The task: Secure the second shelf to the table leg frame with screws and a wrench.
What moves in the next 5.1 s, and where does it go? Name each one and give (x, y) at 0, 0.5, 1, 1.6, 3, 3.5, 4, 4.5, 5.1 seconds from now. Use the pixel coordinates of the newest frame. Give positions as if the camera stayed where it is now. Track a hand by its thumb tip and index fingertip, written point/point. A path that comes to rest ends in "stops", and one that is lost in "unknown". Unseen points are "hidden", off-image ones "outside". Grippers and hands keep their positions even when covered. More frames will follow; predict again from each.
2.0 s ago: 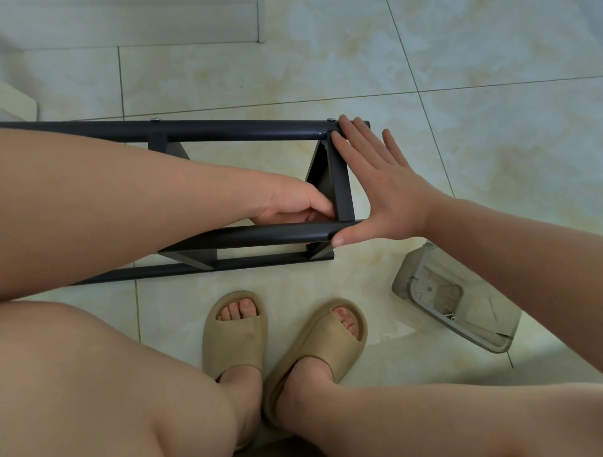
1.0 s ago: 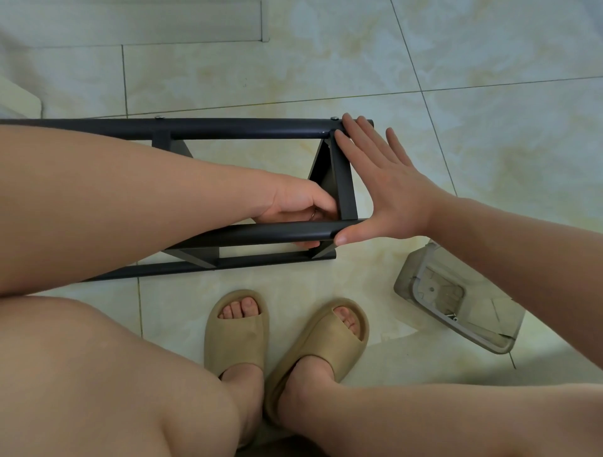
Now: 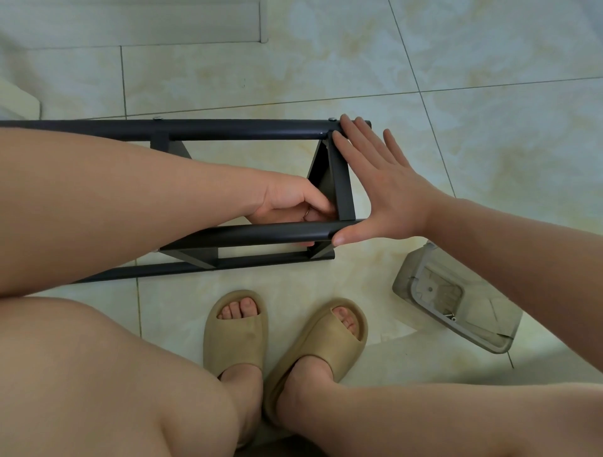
black metal shelf frame: (194, 253) (194, 253) (194, 251) (177, 140) (197, 218) (195, 118) (201, 178) stops
translucent gray plastic container: (458, 298) (458, 298) (458, 298) (458, 298) (458, 298) (458, 298) (458, 298) (471, 286) (478, 287)
left hand: (336, 218)/(345, 228) (331, 222)/(335, 230) (329, 222)/(343, 227) (299, 217)/(281, 206) (264, 104)/(260, 102) (330, 138)/(331, 106) (423, 246)/(417, 220) (423, 263)/(412, 267) (419, 268)/(414, 269)
right hand: (325, 239)/(336, 131) (326, 240)/(336, 131) (328, 240)/(335, 131) (351, 211)/(336, 157) (325, 123)/(323, 108) (369, 158)/(371, 118) (454, 253)/(451, 228) (455, 313)/(443, 307) (449, 310)/(450, 309)

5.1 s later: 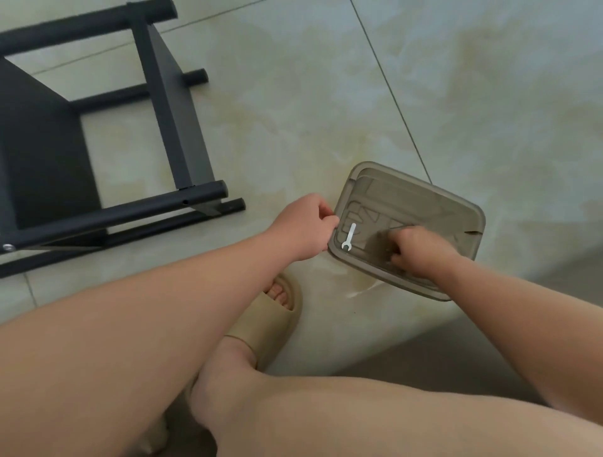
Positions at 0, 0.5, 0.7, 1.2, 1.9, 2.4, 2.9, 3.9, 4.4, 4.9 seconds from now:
black metal shelf frame: (45, 155) (45, 155) (45, 155) (31, 134) (42, 155) stops
translucent gray plastic container: (405, 226) (293, 204) stops
silver screw: hidden (333, 160) (251, 136) (187, 197) (174, 207) (179, 209) stops
left hand: (336, 215)/(331, 217) (238, 157)/(239, 159) (145, 103)/(141, 104) (172, 156)/(177, 178) (190, 173)/(193, 198) (189, 172)/(191, 195) (188, 174)/(187, 196) stops
right hand: (396, 255)/(396, 254) (331, 169)/(315, 168) (262, 139)/(239, 132) (191, 205)/(175, 201) (191, 218)/(182, 217) (193, 220)/(186, 219) (190, 214)/(182, 215) stops

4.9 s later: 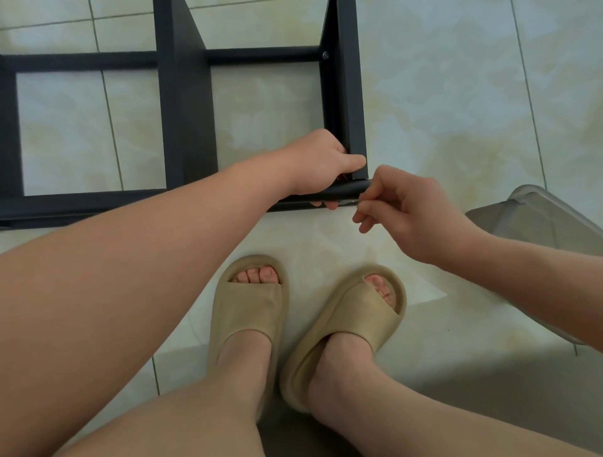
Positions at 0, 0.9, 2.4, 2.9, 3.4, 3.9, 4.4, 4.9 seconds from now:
black metal shelf frame: (187, 106) (186, 106) (187, 107) (187, 107) (187, 107) (186, 107) (175, 89) (155, 50)
left hand: (362, 158)/(346, 182) (362, 159)/(345, 181) (363, 160)/(344, 184) (361, 160)/(344, 183) (363, 160)/(346, 184) (363, 160)/(347, 185) (353, 125)/(340, 145) (338, 90)/(334, 111)
right hand: (367, 204)/(372, 209) (371, 202)/(370, 207) (368, 207)/(370, 213) (367, 207)/(372, 210) (366, 206)/(372, 211) (363, 200)/(369, 205) (356, 158)/(373, 145) (342, 128)/(368, 109)

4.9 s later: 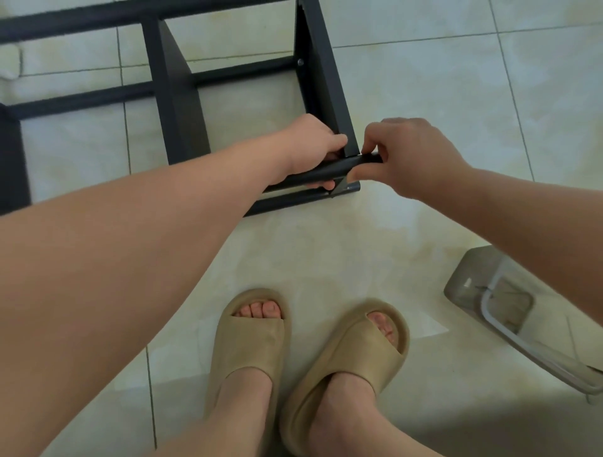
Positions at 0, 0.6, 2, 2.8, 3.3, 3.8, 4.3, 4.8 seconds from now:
black metal shelf frame: (177, 104) (212, 144) (212, 144) (212, 144) (212, 144) (187, 114) (196, 144) (199, 151)
translucent gray plastic container: (528, 318) (528, 318) (514, 277) (493, 290) stops
small silver nut: hidden hidden (502, 313) (436, 248) (392, 204) hidden hidden hidden
left hand: (343, 140)/(339, 157) (426, 171)/(420, 170) (455, 268)/(449, 270) (439, 233)/(431, 240) (417, 167)/(440, 186) (302, 138)/(323, 125) (337, 201)/(353, 200) (334, 206)/(353, 207)
right hand: (346, 174)/(370, 157) (474, 225)/(472, 209) (521, 310)/(507, 309) (504, 267)/(506, 265) (475, 186)/(471, 176) (360, 200)/(366, 176) (355, 235)/(357, 184) (352, 230)/(343, 113)

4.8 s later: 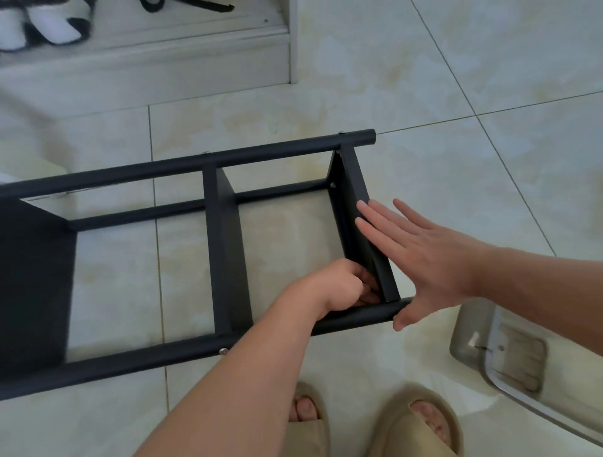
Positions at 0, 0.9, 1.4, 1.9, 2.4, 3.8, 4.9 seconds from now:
left hand: (361, 294)/(380, 295) (373, 292)/(379, 290) (373, 292)/(375, 293) (377, 295)/(382, 298) stops

